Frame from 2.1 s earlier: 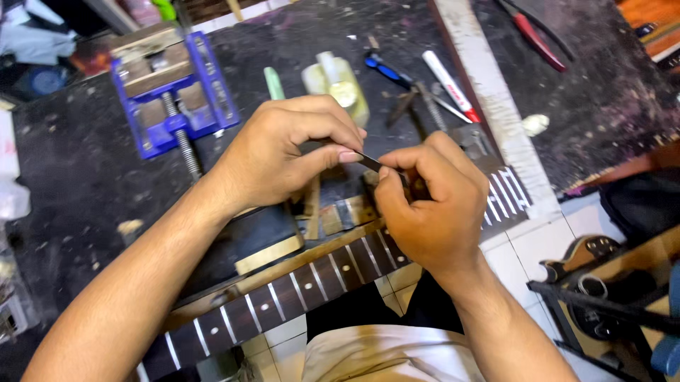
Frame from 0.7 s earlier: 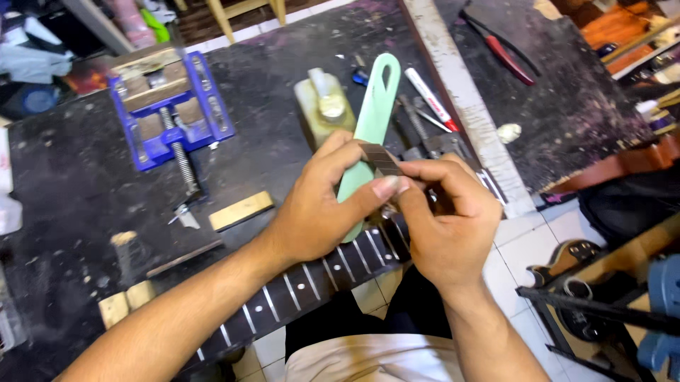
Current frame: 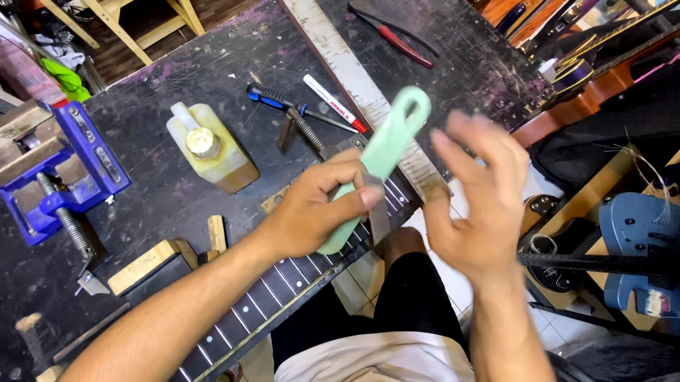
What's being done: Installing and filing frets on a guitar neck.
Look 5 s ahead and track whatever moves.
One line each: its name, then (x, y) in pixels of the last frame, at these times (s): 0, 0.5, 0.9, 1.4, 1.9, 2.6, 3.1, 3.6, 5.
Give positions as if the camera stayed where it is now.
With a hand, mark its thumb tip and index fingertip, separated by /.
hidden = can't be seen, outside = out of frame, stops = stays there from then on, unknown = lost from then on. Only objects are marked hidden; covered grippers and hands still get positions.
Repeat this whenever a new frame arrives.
mint green brush: (375, 167) (387, 214) (423, 253) (408, 199) (416, 214) (410, 177) (399, 197) (400, 187) (394, 166)
metal utility blade: (377, 212) (371, 192) (355, 173) (343, 172) (349, 173) (353, 175) (352, 172) (351, 171) (378, 150)
left hand: (378, 192)/(361, 212) (365, 176)/(373, 188) (350, 161)/(349, 182) (335, 156)/(333, 183) (342, 159)/(332, 188) (343, 159)/(333, 189) (343, 157)/(334, 187) (343, 156)/(331, 186) (376, 145)/(372, 163)
right hand: (448, 180)/(437, 137) (418, 206)/(413, 200) (421, 292)/(427, 226) (419, 230)/(422, 192) (424, 243)/(427, 208) (419, 201)/(424, 171) (401, 222)/(404, 189) (405, 210)/(411, 179) (410, 162)/(385, 146)

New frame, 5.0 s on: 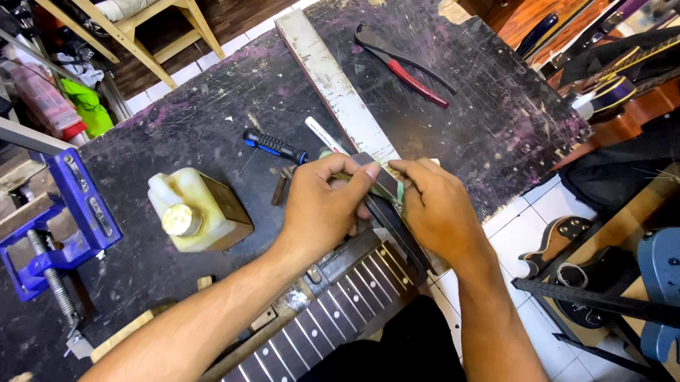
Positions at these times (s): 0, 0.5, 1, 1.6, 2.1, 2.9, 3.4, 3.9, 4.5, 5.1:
mint green brush: (395, 188) (373, 144) stops
metal utility blade: (378, 174) (394, 198) (391, 219) (390, 218) (390, 213) (390, 211) (392, 207) (392, 214) stops
left hand: (376, 169)/(373, 186) (384, 195)/(380, 192) (383, 211)/(382, 209) (384, 206)/(385, 209) (382, 199)/(382, 204) (384, 200)/(381, 205) (385, 200)/(386, 201) (386, 203)/(384, 205) stops
right hand: (411, 185)/(386, 168) (405, 214)/(407, 194) (404, 233)/(404, 225) (403, 228)/(400, 222) (406, 224)/(404, 221) (406, 225)/(400, 223) (407, 222)/(401, 218) (409, 227)/(404, 225) stops

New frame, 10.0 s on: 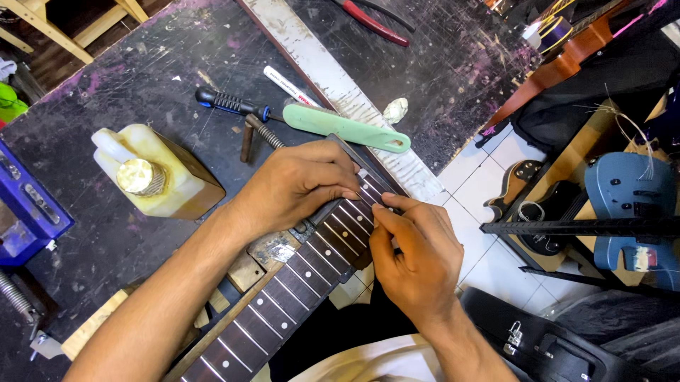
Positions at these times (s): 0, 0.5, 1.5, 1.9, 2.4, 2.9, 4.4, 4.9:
metal utility blade: (365, 203) (366, 201) (363, 199) (367, 202) (367, 205) (366, 207) (380, 213) (381, 214)
left hand: (355, 190)/(358, 196) (358, 189)/(360, 191) (360, 187)/(361, 189) (359, 191)/(361, 195) (359, 191)/(360, 198) (364, 198)/(363, 199) (372, 203)/(373, 205) (372, 203)/(374, 204)
right hand: (387, 213)/(376, 212) (387, 211)/(379, 206) (385, 210)/(374, 209) (389, 214)/(381, 210) (387, 216)/(377, 212) (389, 220)/(373, 217) (400, 224)/(393, 220) (400, 225)/(393, 221)

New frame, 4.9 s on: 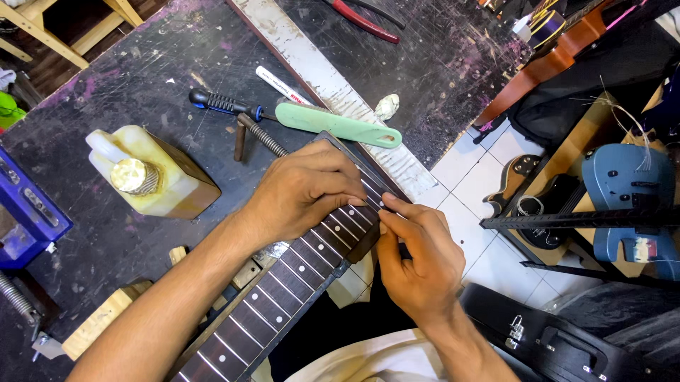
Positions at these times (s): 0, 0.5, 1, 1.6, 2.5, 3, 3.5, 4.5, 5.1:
metal utility blade: (372, 208) (369, 213) (372, 211) (366, 191) (361, 193) (375, 195) (354, 201) (350, 202) (349, 196)
left hand: (363, 197)/(366, 198) (364, 201)/(362, 204) (365, 202)/(365, 201) (360, 181)/(359, 182) (354, 184)/(353, 188) (335, 148)/(340, 140) (345, 190)/(350, 188) (341, 189)/(341, 191) (341, 180)/(342, 187)
right hand: (392, 218)/(384, 214) (390, 225)/(378, 219) (396, 221)/(386, 216) (388, 203)/(376, 196) (388, 205)/(372, 200) (402, 209)/(396, 206) (374, 208)/(367, 206) (371, 214)/(359, 207) (369, 206)/(363, 200)

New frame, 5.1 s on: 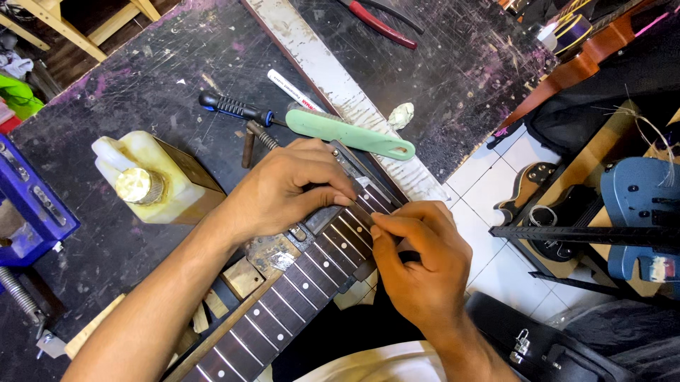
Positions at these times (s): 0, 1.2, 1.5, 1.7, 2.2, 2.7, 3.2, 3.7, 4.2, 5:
metal utility blade: (360, 213) (357, 212) (357, 212) (356, 212) (353, 213) (357, 211) (357, 213) (362, 209) (369, 225) (366, 226)
left hand: (352, 196)/(353, 203) (345, 194)/(347, 200) (345, 195)/(348, 198) (345, 195)/(348, 199) (343, 196)/(345, 202) (348, 194)/(351, 199) (346, 197)/(350, 200) (355, 193)/(358, 199) (363, 211)/(368, 213) (360, 210)/(363, 215)
right hand: (380, 223)/(374, 218) (377, 217)/(372, 215) (378, 218)/(372, 214) (378, 218)/(372, 215) (373, 223)/(364, 219) (377, 219)/(373, 214) (378, 221)/(372, 218) (382, 218)/(381, 218) (386, 229)/(384, 231) (381, 231)/(378, 229)

